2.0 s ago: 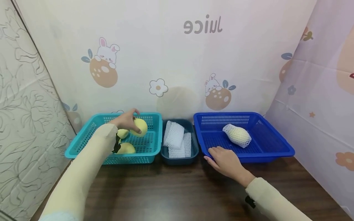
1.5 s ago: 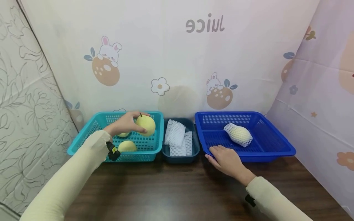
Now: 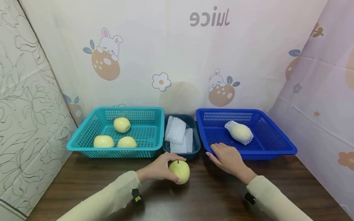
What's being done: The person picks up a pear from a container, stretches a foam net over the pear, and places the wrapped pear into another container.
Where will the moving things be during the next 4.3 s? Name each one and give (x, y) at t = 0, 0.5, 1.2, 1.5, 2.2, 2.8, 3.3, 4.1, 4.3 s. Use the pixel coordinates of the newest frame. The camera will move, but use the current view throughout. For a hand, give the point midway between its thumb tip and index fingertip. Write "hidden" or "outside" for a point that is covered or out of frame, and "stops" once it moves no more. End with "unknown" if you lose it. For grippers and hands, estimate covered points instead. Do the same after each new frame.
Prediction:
right hand: (215, 154) (215, 154) (215, 153) (214, 152) (205, 126) (186, 114) (185, 121) (185, 120) (184, 115)

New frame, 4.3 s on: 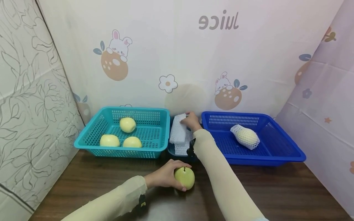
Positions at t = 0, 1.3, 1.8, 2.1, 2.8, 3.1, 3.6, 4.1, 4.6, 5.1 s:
white foam net: (179, 129) (195, 123) (199, 139) (198, 144) (201, 137) (199, 133) (196, 136) (191, 139) (189, 137) (193, 142)
left hand: (194, 179) (194, 180) (194, 180) (194, 179) (190, 154) (185, 144) (185, 139) (184, 137) (183, 135) (190, 136)
right hand: (189, 118) (205, 116) (211, 133) (212, 138) (214, 133) (213, 130) (210, 134) (208, 137) (210, 132) (192, 141)

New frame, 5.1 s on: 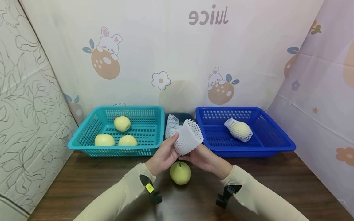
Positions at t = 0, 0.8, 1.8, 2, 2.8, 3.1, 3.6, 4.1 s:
white foam net: (188, 138) (182, 140) (179, 153) (179, 158) (180, 168) (181, 169) stops
left hand: (185, 132) (182, 138) (180, 147) (179, 150) (179, 160) (179, 161) (178, 163) (177, 164)
right hand: (187, 136) (194, 135) (192, 145) (191, 149) (192, 163) (193, 166) (193, 167) (194, 169)

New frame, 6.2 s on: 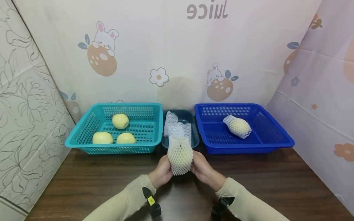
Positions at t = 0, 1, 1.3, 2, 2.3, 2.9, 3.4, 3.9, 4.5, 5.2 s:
yellow pear: (180, 155) (181, 154) (182, 154) (199, 129) (211, 113) (214, 108) (214, 113) (215, 117) (212, 121) (216, 125)
white foam net: (180, 156) (181, 156) (182, 156) (198, 131) (210, 114) (214, 109) (214, 115) (214, 119) (212, 122) (215, 126)
right hand: (190, 152) (184, 154) (185, 153) (202, 127) (213, 111) (217, 105) (218, 113) (217, 118) (215, 122) (217, 118)

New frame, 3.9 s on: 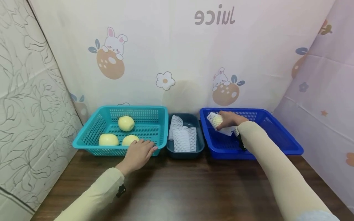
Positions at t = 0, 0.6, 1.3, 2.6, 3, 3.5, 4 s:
yellow pear: (220, 122) (217, 126) (221, 130) (222, 133) stops
white foam net: (220, 123) (217, 127) (221, 131) stops
left hand: (161, 150) (161, 150) (162, 150) (161, 150) (161, 150) (161, 149) (146, 119)
right hand: (223, 123) (221, 127) (223, 122) (224, 147) (223, 154) stops

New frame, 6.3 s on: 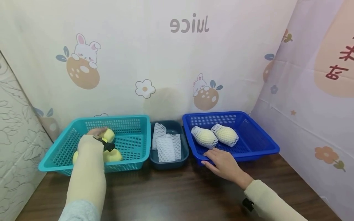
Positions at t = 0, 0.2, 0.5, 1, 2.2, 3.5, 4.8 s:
yellow pear: hidden (103, 134) (99, 126) (110, 117) (156, 172) (168, 191) (169, 191)
right hand: (208, 161) (208, 161) (208, 160) (208, 161) (208, 160) (208, 160) (191, 132)

